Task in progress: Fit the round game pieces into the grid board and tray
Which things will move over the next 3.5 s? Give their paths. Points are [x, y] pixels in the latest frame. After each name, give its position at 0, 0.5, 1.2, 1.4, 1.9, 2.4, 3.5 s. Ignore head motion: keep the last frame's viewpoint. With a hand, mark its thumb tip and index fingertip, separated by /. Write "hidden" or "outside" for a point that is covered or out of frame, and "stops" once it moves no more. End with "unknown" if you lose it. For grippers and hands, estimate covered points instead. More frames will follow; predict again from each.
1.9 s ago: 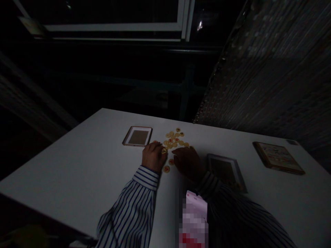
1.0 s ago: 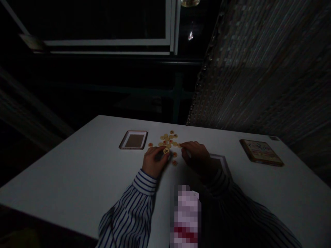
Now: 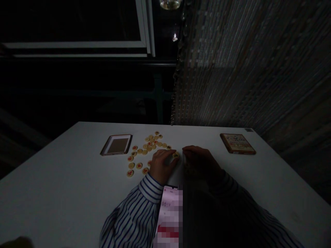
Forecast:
right hand: [186, 154]/[182, 150] [183, 159]/[180, 158] [183, 159]/[179, 156] [182, 158]/[178, 157] [183, 159]/[178, 159] [180, 163]/[177, 158] [179, 162]/[176, 156]

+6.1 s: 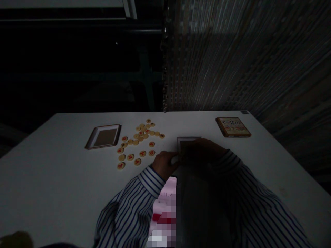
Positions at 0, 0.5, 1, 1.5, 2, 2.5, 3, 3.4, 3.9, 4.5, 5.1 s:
left hand: [179, 163]/[180, 153] [179, 163]/[180, 153] [179, 163]/[180, 154] [179, 163]/[180, 154] [176, 159]/[176, 152] [170, 153]/[170, 148] [166, 154]/[166, 150] [156, 153]/[156, 148] [139, 149]/[137, 144] [115, 139]/[116, 136] [110, 144]/[113, 140]
right hand: [190, 155]/[189, 153] [190, 155]/[189, 153] [190, 155]/[189, 154] [191, 152]/[189, 151] [196, 151]/[193, 148] [198, 147]/[194, 145] [196, 146]/[193, 144] [196, 142]/[194, 140] [193, 139]/[189, 136] [173, 140]/[171, 139] [137, 143]/[137, 141]

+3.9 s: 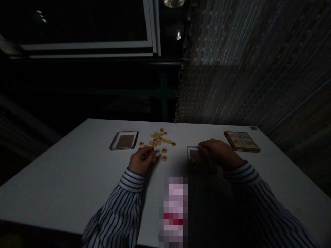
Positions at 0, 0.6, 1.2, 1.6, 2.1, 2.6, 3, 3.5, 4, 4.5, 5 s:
round wooden game piece with red marking: [138, 160] [138, 160] [138, 160] [138, 160] [139, 158] [140, 146] [142, 147] [144, 153] [145, 154] hidden hidden
round wooden game piece with red marking: [146, 147] [146, 147] [146, 147] [146, 147] [146, 147] [146, 147] [146, 147] [146, 147] [146, 147] [145, 147] [145, 140]
left hand: [155, 152]/[153, 149] [135, 143]/[135, 141] [130, 147]/[132, 144] [127, 149]/[129, 147] [127, 147]/[130, 145] [139, 148]/[139, 143] [142, 149]/[142, 145] [144, 153]/[144, 150] [145, 154]/[145, 150] [138, 145]/[140, 140] [140, 142]/[140, 136]
right hand: [202, 148]/[199, 146] [184, 147]/[182, 147] [152, 148]/[152, 146] [139, 160]/[138, 158] [138, 159]/[138, 158] [139, 145]/[140, 148] [141, 145]/[142, 148] [149, 144]/[149, 146] [149, 145]/[147, 144] [145, 147]/[145, 147] [143, 140]/[144, 140]

